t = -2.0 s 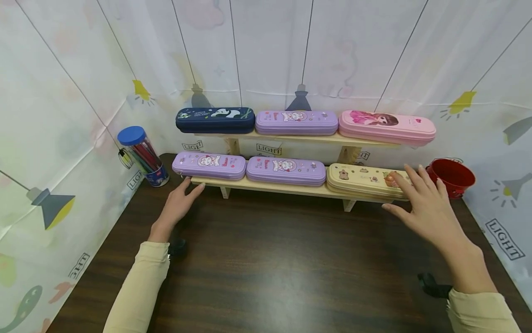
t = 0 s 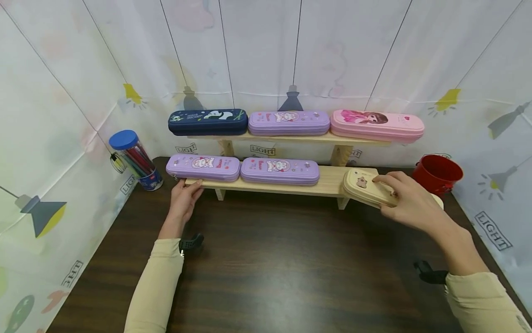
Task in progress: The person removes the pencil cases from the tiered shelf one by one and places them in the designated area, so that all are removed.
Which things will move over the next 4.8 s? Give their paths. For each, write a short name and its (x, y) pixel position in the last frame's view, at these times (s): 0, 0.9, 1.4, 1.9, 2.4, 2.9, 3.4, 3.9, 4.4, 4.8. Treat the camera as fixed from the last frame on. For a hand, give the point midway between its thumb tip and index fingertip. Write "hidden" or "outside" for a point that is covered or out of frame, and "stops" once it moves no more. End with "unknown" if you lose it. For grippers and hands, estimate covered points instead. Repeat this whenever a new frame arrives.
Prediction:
cream cartoon pencil case: (391, 192) (432, 222) (463, 244) (477, 255) stops
right hand: (383, 194) (431, 212) (458, 228) (470, 237) (461, 228) (411, 205) (366, 192) (317, 180) (288, 176) (285, 177)

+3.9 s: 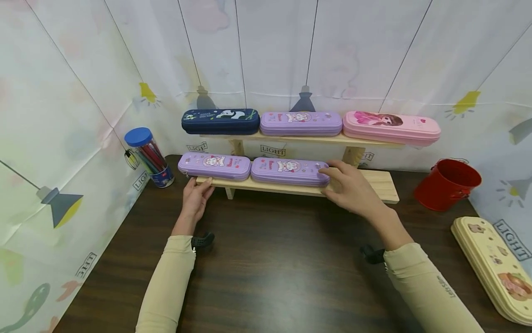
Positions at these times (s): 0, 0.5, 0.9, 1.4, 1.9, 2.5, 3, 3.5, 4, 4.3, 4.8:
purple bunny pencil case: (290, 170) (290, 170) (290, 170) (291, 174) (293, 179) (303, 184) (323, 191) (345, 199) (377, 205) (404, 211) (441, 225)
right hand: (328, 181) (299, 177) (295, 177) (296, 180) (298, 183) (310, 188) (332, 198) (355, 206) (386, 213) (408, 215) (440, 224)

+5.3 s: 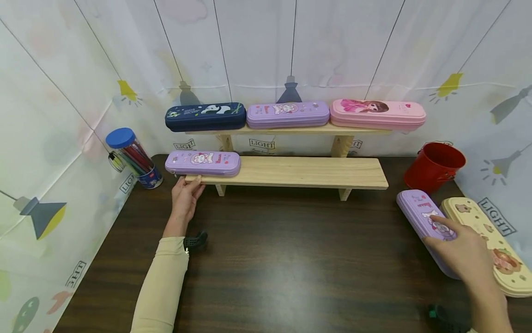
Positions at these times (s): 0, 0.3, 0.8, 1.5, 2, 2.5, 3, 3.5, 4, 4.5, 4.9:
purple bunny pencil case: (433, 228) (439, 236) stops
purple bunny pencil case: (203, 162) (203, 162) (203, 162) (203, 162) (203, 162) (203, 162) (203, 162) (203, 162) (205, 164) (208, 167) (217, 171)
right hand: (432, 223) (437, 228) (436, 226) (393, 199) (345, 179) (296, 170) (255, 165) (222, 162) (221, 169) (221, 172) (227, 173)

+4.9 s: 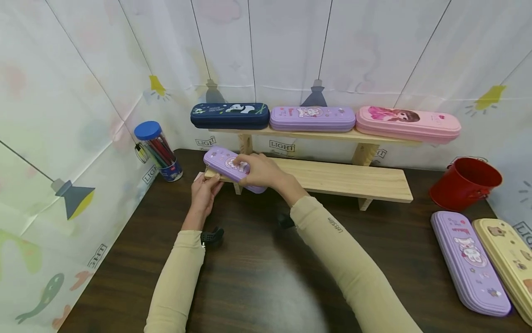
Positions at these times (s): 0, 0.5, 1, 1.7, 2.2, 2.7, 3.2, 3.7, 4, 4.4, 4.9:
purple bunny pencil case: (236, 169) (244, 173) (259, 179) (285, 183) (306, 187) (338, 194) (373, 206) (404, 219) (426, 229) (443, 243) (428, 256)
right hand: (247, 173) (254, 177) (268, 183) (294, 188) (316, 193) (347, 199) (379, 210) (407, 223) (427, 232) (445, 246) (430, 256)

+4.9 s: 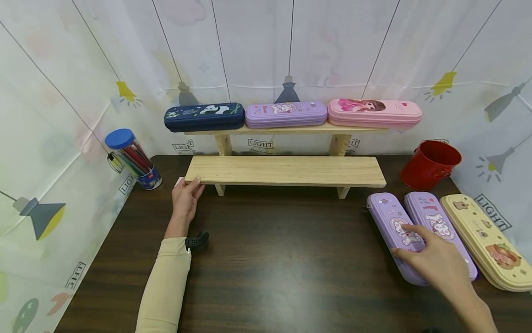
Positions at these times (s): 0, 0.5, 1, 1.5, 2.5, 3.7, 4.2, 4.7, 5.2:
pink princess pencil case: (374, 112) (374, 112) (374, 112) (374, 112) (373, 111) (377, 124) (383, 133) (386, 147) (376, 167)
right hand: (404, 235) (406, 235) (409, 231) (393, 187) (374, 114) (371, 124) (376, 133) (381, 150) (373, 171)

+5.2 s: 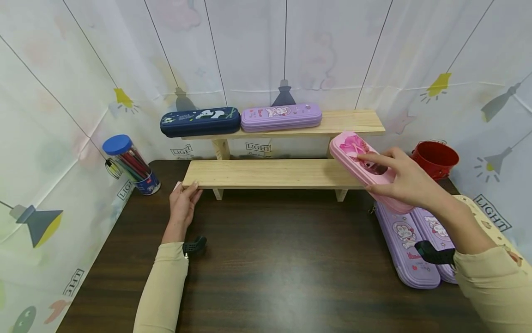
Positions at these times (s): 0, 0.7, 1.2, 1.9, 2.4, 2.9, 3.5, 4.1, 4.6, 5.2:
pink princess pencil case: (372, 169) (346, 208) (349, 229) (365, 241) (372, 241) stops
right hand: (368, 174) (345, 208) (344, 226) (357, 235) (365, 234) (362, 224) (332, 181) (297, 138) (289, 117) (289, 125)

